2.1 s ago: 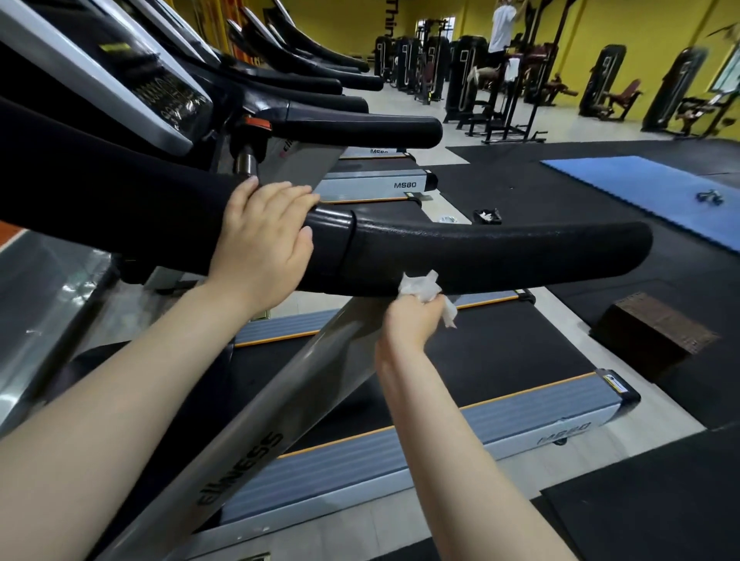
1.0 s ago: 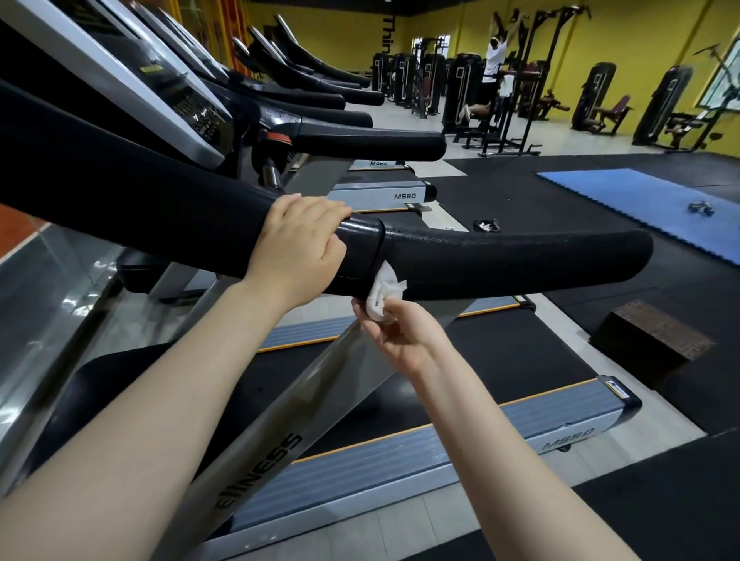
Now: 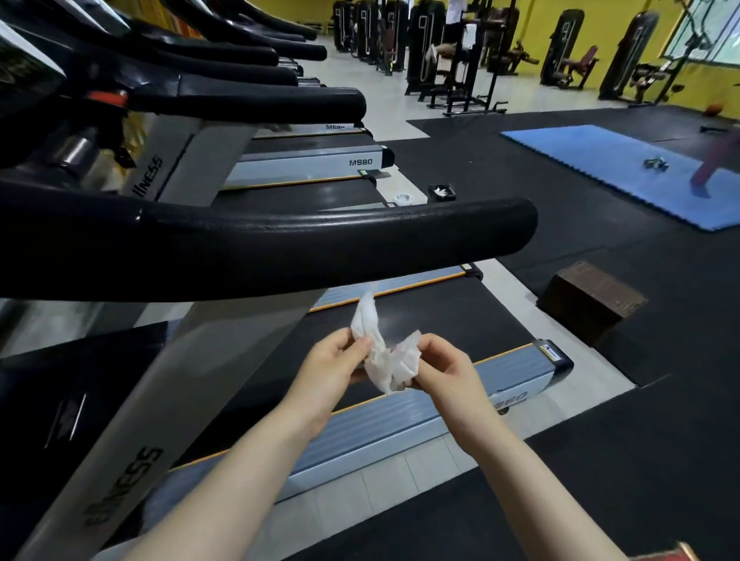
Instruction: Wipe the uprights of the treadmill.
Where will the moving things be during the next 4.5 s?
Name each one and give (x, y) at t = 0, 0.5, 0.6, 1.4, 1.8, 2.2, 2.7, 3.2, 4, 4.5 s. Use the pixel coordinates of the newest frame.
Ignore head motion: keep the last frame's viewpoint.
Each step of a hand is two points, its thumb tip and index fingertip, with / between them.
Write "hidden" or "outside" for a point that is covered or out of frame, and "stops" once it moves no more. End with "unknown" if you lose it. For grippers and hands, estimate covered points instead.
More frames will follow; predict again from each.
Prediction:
white wet wipe: (385, 353) (407, 374) (387, 371) (308, 401) (258, 410) (234, 406) (107, 290) (27, 168) outside (73, 122)
left hand: (367, 339)/(378, 348) (353, 358)/(367, 351) (366, 364)/(381, 359) (294, 401)/(296, 395) (234, 409)/(238, 401) (187, 395)/(196, 380) outside outside outside outside
right hand: (399, 359)/(400, 363) (422, 353)/(431, 362) (399, 358)/(406, 361) (333, 389)/(332, 386) (286, 385)/(292, 370) (237, 397)/(228, 391) (113, 251)/(103, 267) (64, 168)/(28, 156) outside (88, 124)/(91, 124)

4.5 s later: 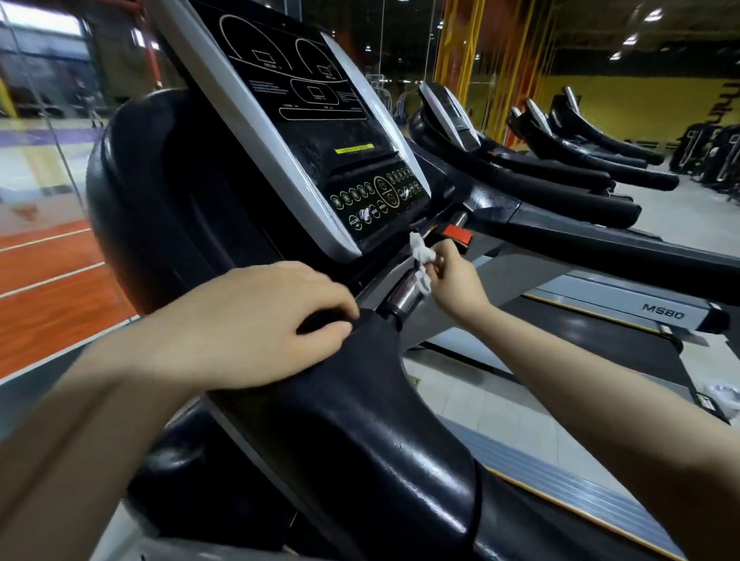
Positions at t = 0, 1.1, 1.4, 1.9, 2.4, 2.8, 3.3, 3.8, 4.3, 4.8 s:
white wet wipe: (421, 260) (419, 350) (449, 307) (462, 240) (447, 280) (429, 292) (458, 357) outside outside outside
left hand: (354, 315)/(366, 310) (369, 318)/(375, 310) (372, 319)/(383, 310) (356, 298)/(368, 296) (347, 298)/(359, 306) (330, 291)/(340, 301) (304, 286)/(328, 310) outside outside outside
right hand: (432, 265)/(434, 265) (404, 331)/(396, 334) (448, 292)/(443, 289) (460, 225)/(462, 231) (443, 277)/(438, 270) (413, 280)/(408, 281) (437, 311)/(433, 324) outside outside outside

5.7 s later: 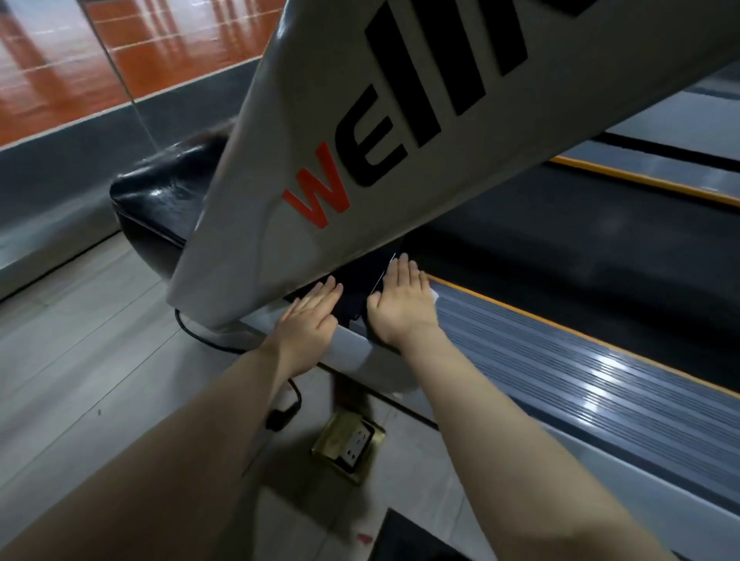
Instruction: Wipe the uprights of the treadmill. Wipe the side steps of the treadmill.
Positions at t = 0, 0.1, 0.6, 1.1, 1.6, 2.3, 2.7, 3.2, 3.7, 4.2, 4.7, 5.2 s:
white wet wipe: (432, 297) (463, 312) (451, 338) (481, 370) (693, 465) outside outside outside outside outside outside outside
left hand: (326, 312)/(340, 283) (328, 312)/(339, 285) (325, 307)/(334, 285) (349, 325)/(337, 289) (438, 386)/(427, 338) (600, 415)/(586, 366) (624, 422)/(605, 375) outside outside outside stops
right hand: (377, 290)/(396, 258) (403, 303)/(421, 271) (381, 337)/(400, 294) (395, 367)/(430, 321) (624, 438)/(665, 410) outside outside outside outside outside outside outside

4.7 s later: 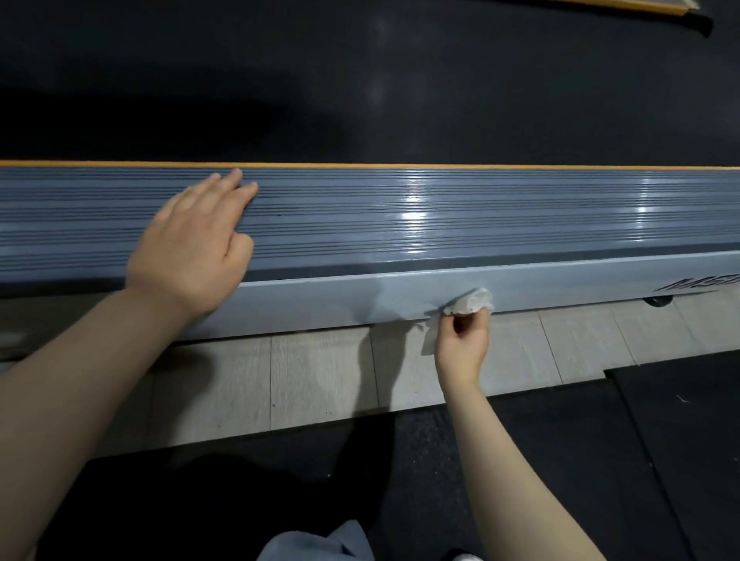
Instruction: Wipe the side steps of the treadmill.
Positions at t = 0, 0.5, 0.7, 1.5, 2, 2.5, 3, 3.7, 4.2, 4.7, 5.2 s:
white wet wipe: (468, 304) (438, 313) (425, 276) (361, 282) (295, 285) (258, 314) (187, 338) outside outside outside outside
left hand: (237, 227)/(249, 181) (236, 227)/(249, 181) (237, 230)/(248, 183) (122, 237)/(127, 194) (74, 243)/(74, 200) (85, 251)/(79, 194) outside outside outside outside outside
right hand: (445, 313)/(452, 308) (426, 321)/(427, 313) (425, 283)/(421, 296) (352, 292)/(360, 304) (290, 297)/(301, 303) (256, 317)/(269, 326) (191, 338)/(212, 345) (0, 308)/(22, 327) outside outside outside

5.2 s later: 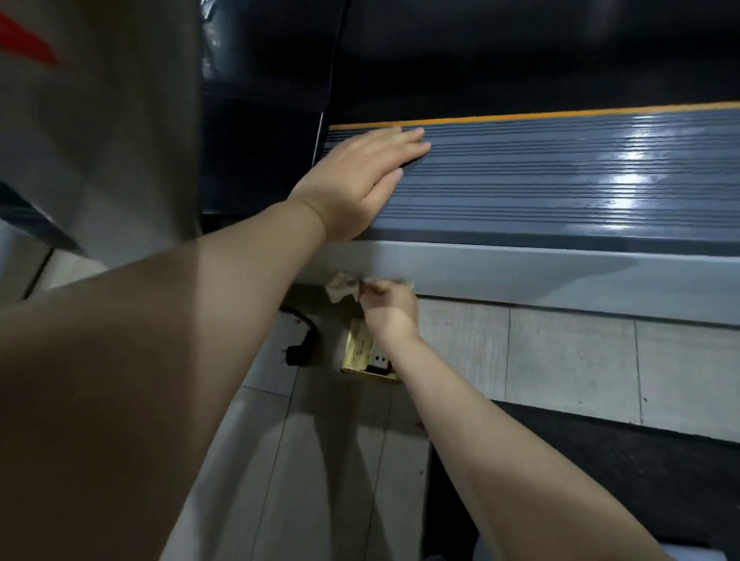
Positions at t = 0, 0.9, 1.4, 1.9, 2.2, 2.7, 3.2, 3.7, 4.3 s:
white wet wipe: (347, 287) (336, 272) (281, 292) (202, 260) (224, 283) (338, 231) outside outside outside
left hand: (396, 170)/(422, 143) (328, 270)/(323, 269) (309, 257)/(284, 274) (230, 238)/(214, 247) (226, 264)/(246, 264) (387, 232)/(347, 209) outside outside outside
right hand: (360, 283)/(355, 294) (371, 240)/(354, 186) (380, 204)/(346, 180) (378, 204)/(351, 165) (379, 200)/(353, 166) (501, 140)/(475, 119) outside outside unknown

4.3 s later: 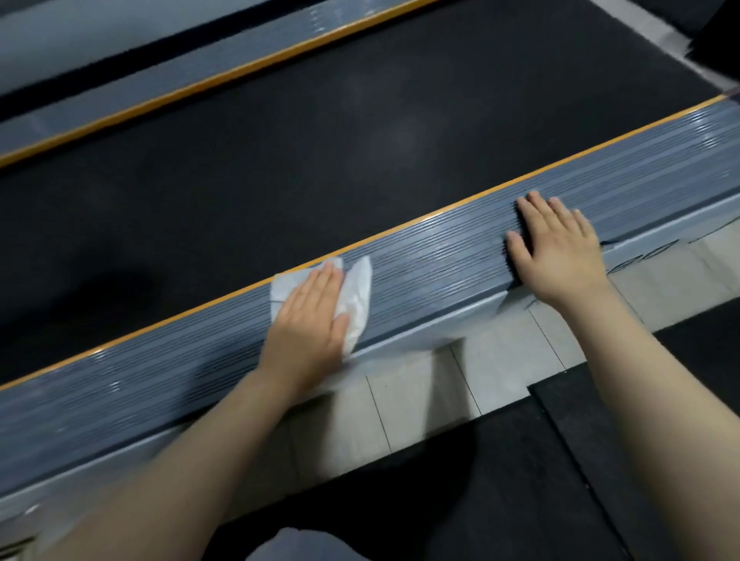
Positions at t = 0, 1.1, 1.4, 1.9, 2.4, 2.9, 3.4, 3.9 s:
white wet wipe: (326, 298) (465, 239) (579, 196) (716, 138) outside (693, 192) (560, 238) (342, 335)
left hand: (339, 309)/(333, 275) (485, 257)/(479, 217) (600, 202)/(593, 162) (737, 144)/(724, 109) outside (680, 211)/(727, 170) (575, 251)/(573, 205) (348, 358)/(369, 324)
right hand: (513, 232)/(523, 201) (557, 194)/(543, 194) (726, 171)/(725, 156) outside outside outside (615, 185)/(611, 167) (389, 263)/(387, 224)

